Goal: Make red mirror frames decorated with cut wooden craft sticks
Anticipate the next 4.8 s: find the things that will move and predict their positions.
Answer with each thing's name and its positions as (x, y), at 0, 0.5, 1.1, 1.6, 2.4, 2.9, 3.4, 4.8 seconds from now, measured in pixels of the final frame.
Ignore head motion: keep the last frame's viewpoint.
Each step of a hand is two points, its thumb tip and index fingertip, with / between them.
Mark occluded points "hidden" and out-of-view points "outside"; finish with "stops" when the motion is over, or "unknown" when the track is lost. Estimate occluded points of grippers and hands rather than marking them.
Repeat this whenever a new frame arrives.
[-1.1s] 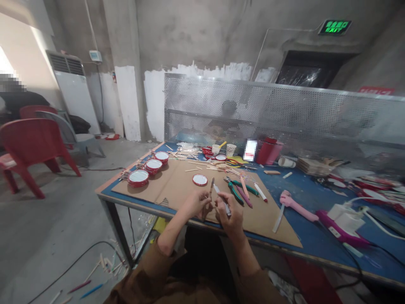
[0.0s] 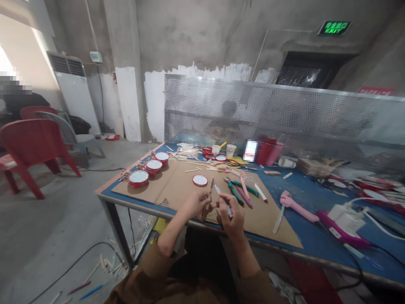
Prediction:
wooden craft stick: (211, 190) (212, 190) (212, 190) (207, 188) (207, 173) (217, 169) (224, 166) (223, 176)
white marker pen: (224, 201) (223, 200) (223, 200) (224, 194) (202, 190) (223, 172) (231, 172) (248, 172)
left hand: (216, 199)/(212, 204) (214, 200)/(213, 204) (216, 200)/(214, 203) (213, 196)/(209, 200) (209, 181)/(205, 183) unknown
right hand: (220, 201)/(218, 196) (219, 201)/(217, 195) (219, 201)/(217, 195) (217, 199)/(217, 191) (202, 196)/(194, 191) (225, 178)/(218, 174) (227, 171)/(226, 170) (244, 163)/(241, 170)

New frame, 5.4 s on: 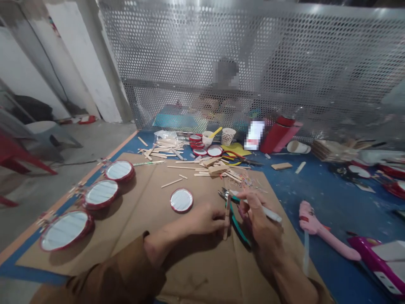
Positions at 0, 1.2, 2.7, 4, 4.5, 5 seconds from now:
white marker pen: (256, 207) (256, 219) (253, 214) stops
right hand: (245, 194)/(238, 198) (244, 204)/(235, 209) (242, 203)/(234, 208) (239, 203)/(233, 210) (240, 203)/(233, 211) (240, 202)/(233, 207)

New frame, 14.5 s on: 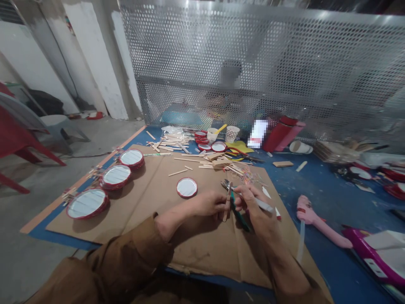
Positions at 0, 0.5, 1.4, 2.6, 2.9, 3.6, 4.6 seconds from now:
white marker pen: (253, 199) (254, 200) (256, 200) (257, 203) (257, 200) (265, 199) (234, 189)
left hand: (232, 208)/(229, 216) (233, 208)/(228, 216) (231, 208)/(227, 216) (232, 208)/(227, 215) (230, 209)/(227, 215) (232, 207)/(227, 214) (233, 196)/(231, 203)
right hand: (241, 188)/(234, 193) (242, 187)/(236, 193) (241, 188)/(236, 194) (244, 189)/(238, 195) (244, 189)/(245, 192) (252, 186)/(249, 187) (230, 135)/(228, 141)

